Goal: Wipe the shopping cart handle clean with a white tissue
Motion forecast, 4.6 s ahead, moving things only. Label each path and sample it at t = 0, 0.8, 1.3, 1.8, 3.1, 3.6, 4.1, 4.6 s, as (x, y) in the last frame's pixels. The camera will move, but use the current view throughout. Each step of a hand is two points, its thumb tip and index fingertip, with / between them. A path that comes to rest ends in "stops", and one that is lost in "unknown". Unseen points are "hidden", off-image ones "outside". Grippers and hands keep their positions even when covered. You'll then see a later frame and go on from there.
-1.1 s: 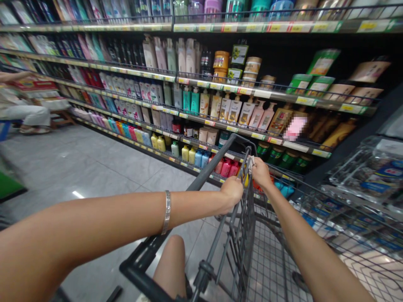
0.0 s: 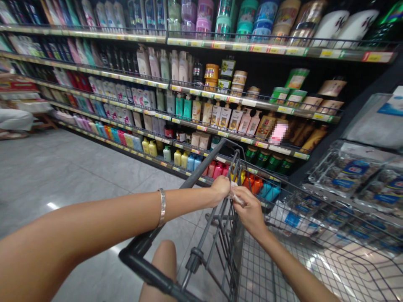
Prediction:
white tissue: (234, 192) (257, 194) (235, 190) (238, 176) (241, 199) (236, 208) (238, 212) (236, 215)
right hand: (237, 201)/(228, 194) (255, 200)/(252, 189) (242, 195)/(230, 185) (243, 179)/(234, 169) (242, 206)/(237, 200) (240, 215)/(233, 204) (238, 220)/(239, 218) (238, 223)/(241, 227)

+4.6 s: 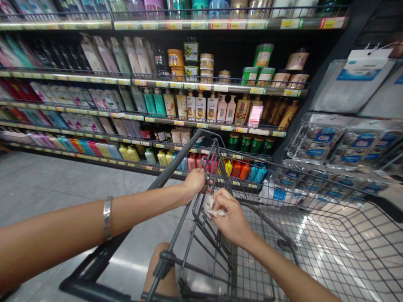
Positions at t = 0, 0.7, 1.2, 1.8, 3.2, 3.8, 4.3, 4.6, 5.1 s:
white tissue: (213, 207) (221, 213) (219, 201) (220, 195) (225, 208) (219, 190) (217, 183) (227, 205) (226, 205)
right hand: (217, 215)/(219, 218) (226, 217)/(226, 214) (220, 207)/(219, 201) (222, 202)/(216, 198) (224, 205)/(223, 205) (219, 187)/(217, 186) (221, 185)/(213, 175) (229, 200)/(222, 195) (222, 205)/(222, 207)

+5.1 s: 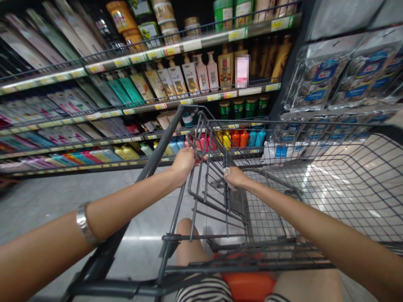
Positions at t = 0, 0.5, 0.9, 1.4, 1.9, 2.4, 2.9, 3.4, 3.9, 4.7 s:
white tissue: (227, 175) (221, 166) (212, 149) (226, 167) (226, 168) (226, 154) (221, 147) (208, 128) (210, 128) (207, 146)
right hand: (224, 176)/(224, 178) (218, 168)/(219, 170) (215, 152)/(207, 147) (229, 170)/(223, 172) (228, 169)/(227, 172) (224, 154)/(224, 156) (218, 144)/(219, 148) (211, 131)/(204, 133) (214, 131)/(208, 129) unknown

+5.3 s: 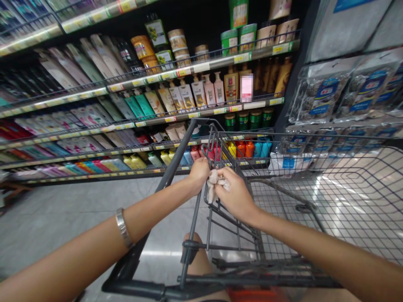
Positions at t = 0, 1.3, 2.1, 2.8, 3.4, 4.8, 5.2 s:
white tissue: (215, 183) (209, 212) (206, 286) (206, 240) (228, 261) (213, 193) (214, 185)
right hand: (221, 185)/(214, 181) (216, 212)/(206, 211) (220, 288)/outside (226, 265)/(195, 251) (239, 263)/(233, 279) (221, 193)/(209, 195) (218, 187)/(208, 180)

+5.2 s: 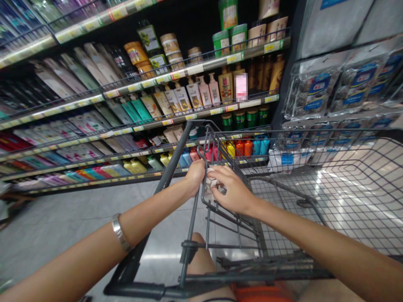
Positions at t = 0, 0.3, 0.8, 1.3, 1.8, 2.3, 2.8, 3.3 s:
white tissue: (212, 185) (214, 189) (214, 188) (221, 176) (219, 176) (219, 171) (220, 141) (207, 142)
left hand: (207, 165)/(211, 165) (207, 166)/(210, 166) (207, 163)/(210, 167) (208, 166)/(211, 170) (204, 167)/(209, 167) (206, 164)/(208, 164) (206, 144)/(211, 147) (207, 146)/(216, 149)
right hand: (216, 187)/(205, 181) (217, 195)/(209, 194) (218, 192)/(209, 189) (224, 182)/(219, 176) (222, 180)/(217, 175) (223, 175)/(217, 171) (224, 145)/(221, 136) (215, 143)/(203, 144)

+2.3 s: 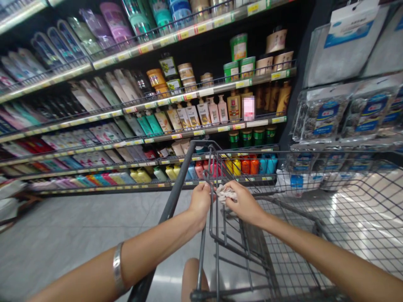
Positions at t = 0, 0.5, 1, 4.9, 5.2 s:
white tissue: (225, 195) (228, 164) (214, 162) (230, 167) (238, 179)
left hand: (212, 186)/(214, 186) (214, 166)/(218, 168) (214, 168)/(223, 171) (220, 162)/(221, 166) (220, 161)/(222, 166)
right hand: (229, 199)/(223, 195) (231, 169)/(229, 159) (222, 163)/(210, 163) (232, 168)/(225, 168) (240, 181)/(234, 181)

